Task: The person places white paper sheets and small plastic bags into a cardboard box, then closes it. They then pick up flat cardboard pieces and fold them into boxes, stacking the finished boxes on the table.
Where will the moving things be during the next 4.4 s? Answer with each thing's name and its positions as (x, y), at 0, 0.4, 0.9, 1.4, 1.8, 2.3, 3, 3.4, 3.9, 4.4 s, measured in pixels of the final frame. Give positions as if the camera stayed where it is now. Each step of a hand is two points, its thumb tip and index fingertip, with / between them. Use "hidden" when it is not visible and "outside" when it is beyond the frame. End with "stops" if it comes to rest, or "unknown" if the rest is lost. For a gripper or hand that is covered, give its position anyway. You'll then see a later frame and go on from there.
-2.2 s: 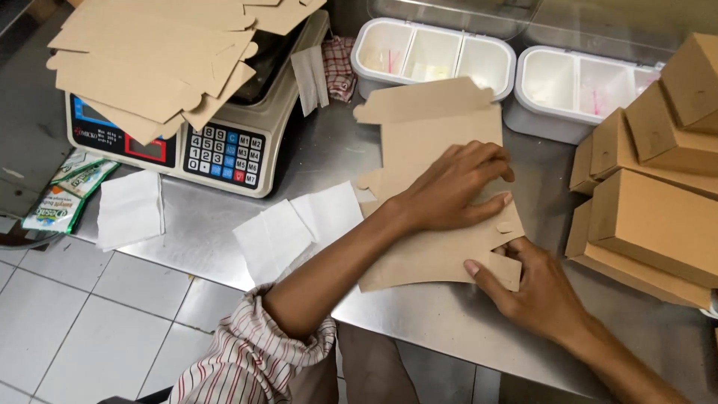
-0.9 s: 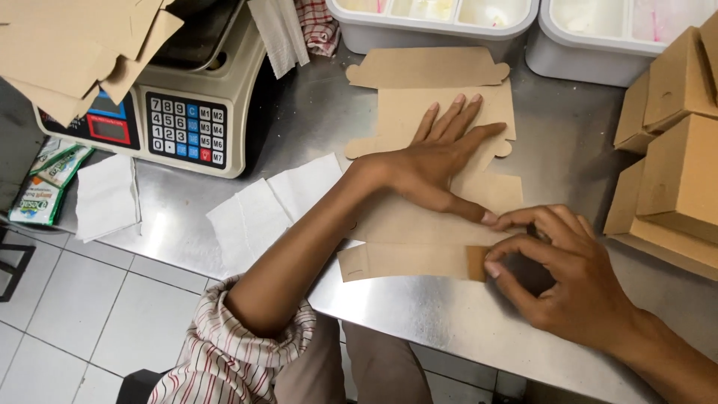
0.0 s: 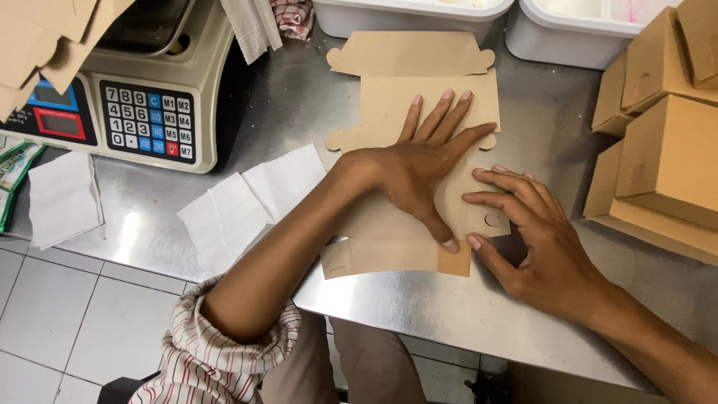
flat brown cardboard box blank: (415, 157) (417, 158) (418, 158) (415, 159) (411, 163) (414, 171) (416, 169) (413, 174) (407, 174) (406, 155)
left hand: (453, 259)/(495, 123) (448, 259)/(496, 125) (448, 259)/(496, 125) (447, 257)/(495, 125) (448, 269)/(499, 128) (464, 264)/(504, 132) (381, 349)/(384, 312) (333, 336)/(309, 301) (331, 324)/(321, 283) (352, 296)/(366, 278)
right hand: (470, 242)/(464, 200) (465, 261)/(459, 202) (462, 273)/(456, 205) (463, 238)/(456, 197) (467, 256)/(454, 200) (467, 275)/(452, 205) (470, 249)/(458, 209) (468, 251)/(455, 216) (471, 260)/(454, 213) (397, 229)/(365, 198)

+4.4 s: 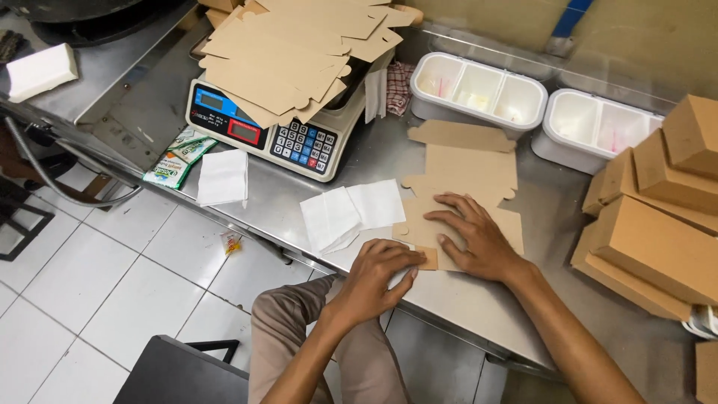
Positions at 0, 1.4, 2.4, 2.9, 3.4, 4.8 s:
left hand: (415, 272)/(425, 264) (425, 262)/(436, 231) (427, 272)/(432, 246) (428, 261)/(433, 239) (428, 263)/(433, 243) (429, 252)/(419, 248)
right hand: (445, 243)/(427, 220) (432, 262)/(428, 221) (457, 219)/(449, 220) (463, 217)/(455, 218) (464, 219)/(455, 219) (536, 179)/(506, 193)

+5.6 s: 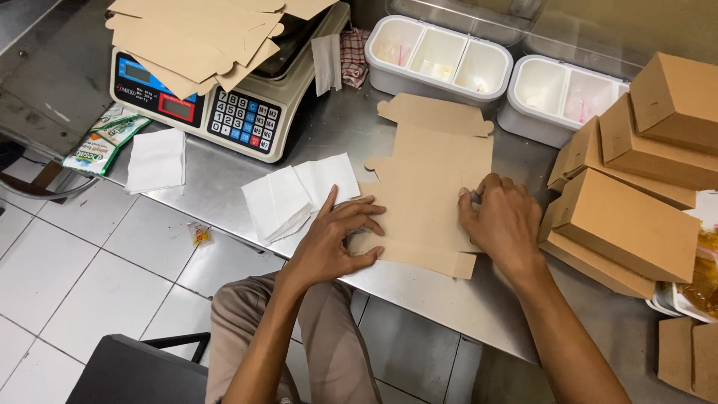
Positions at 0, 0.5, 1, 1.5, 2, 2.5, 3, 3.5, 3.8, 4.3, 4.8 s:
left hand: (382, 256)/(380, 239) (380, 252)/(380, 238) (379, 252)/(379, 238) (385, 251)/(383, 219) (394, 258)/(381, 212) (384, 235)/(380, 206) (384, 233)/(380, 206) (385, 234)/(381, 207) (384, 234)/(380, 207) (383, 235)/(379, 207) (385, 230)/(371, 198)
right hand: (468, 196)/(483, 196) (453, 219)/(494, 223) (455, 214)/(497, 215) (444, 204)/(438, 210) (441, 209)/(430, 197) (436, 241)/(423, 188) (441, 211)/(437, 170) (453, 198)/(442, 169) (444, 217)/(439, 170) (438, 233)/(434, 175) (442, 226)/(436, 177)

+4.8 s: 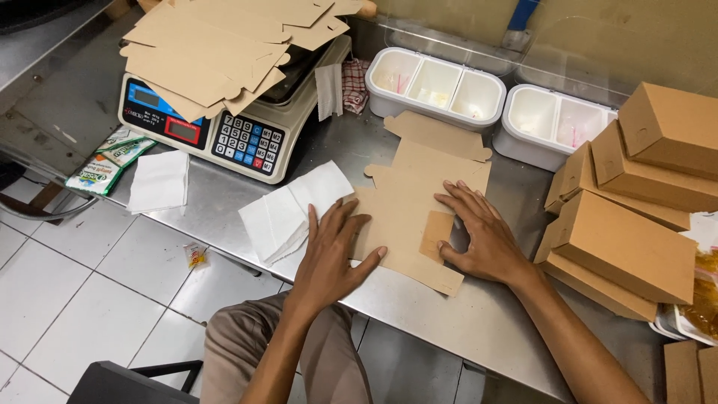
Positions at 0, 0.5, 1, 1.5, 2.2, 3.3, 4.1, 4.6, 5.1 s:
flat brown cardboard box blank: (426, 200) (440, 212) (446, 223) (447, 224) (444, 228) stops
left hand: (386, 251)/(371, 220) (395, 271)/(380, 225) (398, 274)/(379, 229) (406, 257)/(381, 210) (411, 249)/(380, 224) (408, 246)/(380, 229) (407, 249)/(377, 232) (406, 246)/(377, 231) (396, 242)/(404, 224)
right hand: (442, 248)/(435, 199) (468, 223)/(461, 216) (462, 222)/(460, 216) (463, 222)/(452, 205) (458, 223)/(449, 210) stops

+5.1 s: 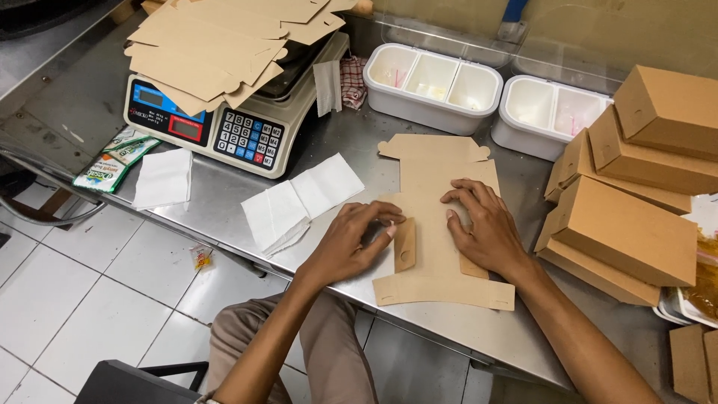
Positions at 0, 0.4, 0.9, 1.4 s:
left hand: (394, 230)/(402, 213) (399, 246)/(406, 219) (398, 242)/(402, 209) (402, 270)/(408, 206)
right hand: (452, 215)/(444, 203) (422, 248)/(430, 196) stops

